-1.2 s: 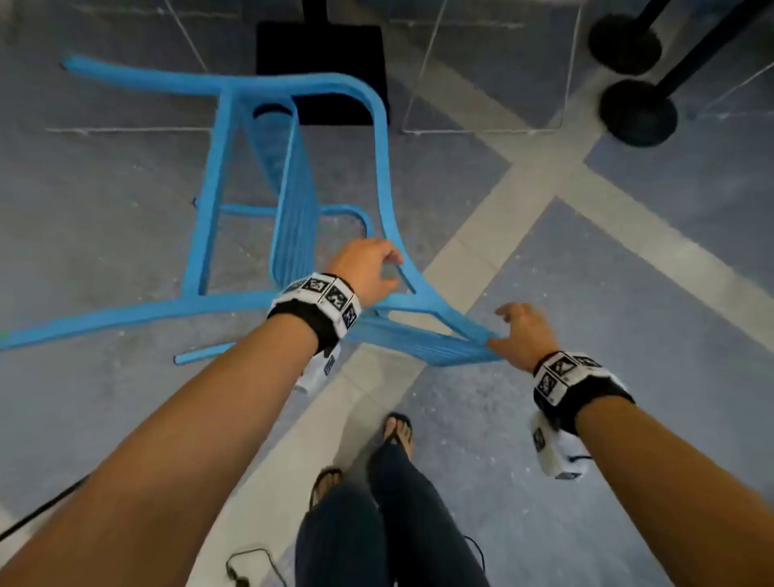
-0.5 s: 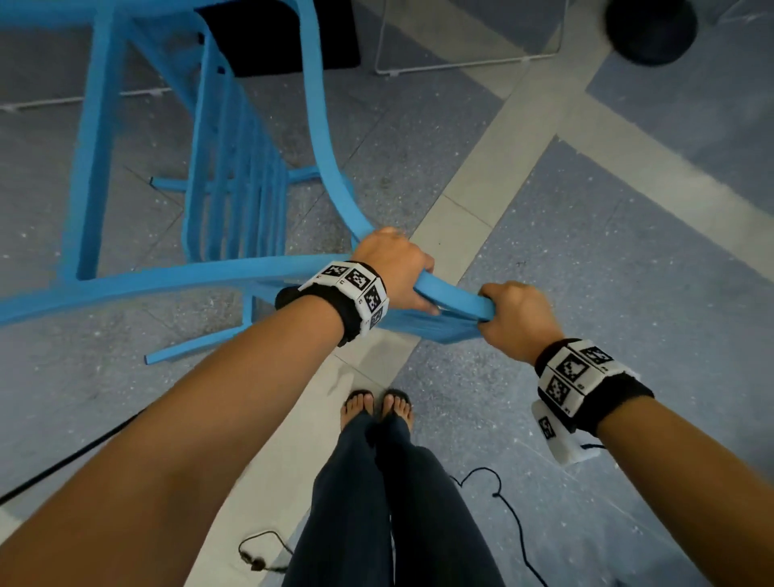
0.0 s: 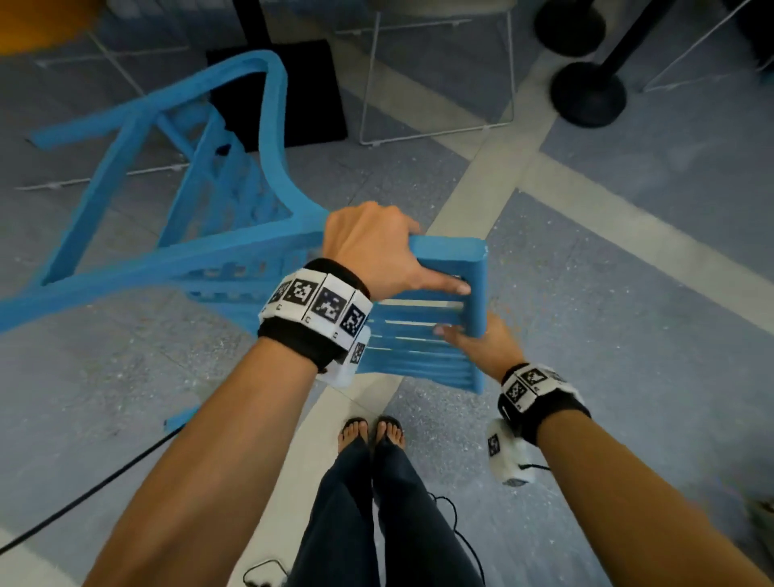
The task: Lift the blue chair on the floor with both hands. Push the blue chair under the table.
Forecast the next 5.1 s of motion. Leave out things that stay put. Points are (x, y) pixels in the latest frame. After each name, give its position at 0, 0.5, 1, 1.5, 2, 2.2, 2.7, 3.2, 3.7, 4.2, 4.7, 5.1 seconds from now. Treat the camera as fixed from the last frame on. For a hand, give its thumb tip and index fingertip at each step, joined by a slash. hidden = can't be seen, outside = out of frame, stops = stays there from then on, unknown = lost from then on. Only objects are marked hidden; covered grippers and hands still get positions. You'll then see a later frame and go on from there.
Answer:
blue slatted chair: (260, 248) (213, 328) (124, 515) (190, 533) (215, 572) (209, 561) (172, 359) (131, 148) (125, 51) (105, 38) (134, 52) (137, 44)
left hand: (475, 289)/(406, 269) (337, 236)/(254, 254) outside outside outside outside outside outside outside outside/(16, 128) (24, 102)/(23, 145) (23, 88)/(25, 130)
right hand: (434, 331)/(444, 318) (426, 314)/(468, 308) (209, 585)/(321, 492) outside outside outside (353, 391)/(362, 413) (275, 162)/(289, 188) (262, 60)/(270, 83) (261, 60)/(293, 101) (287, 74)/(312, 117) (287, 58)/(308, 100)

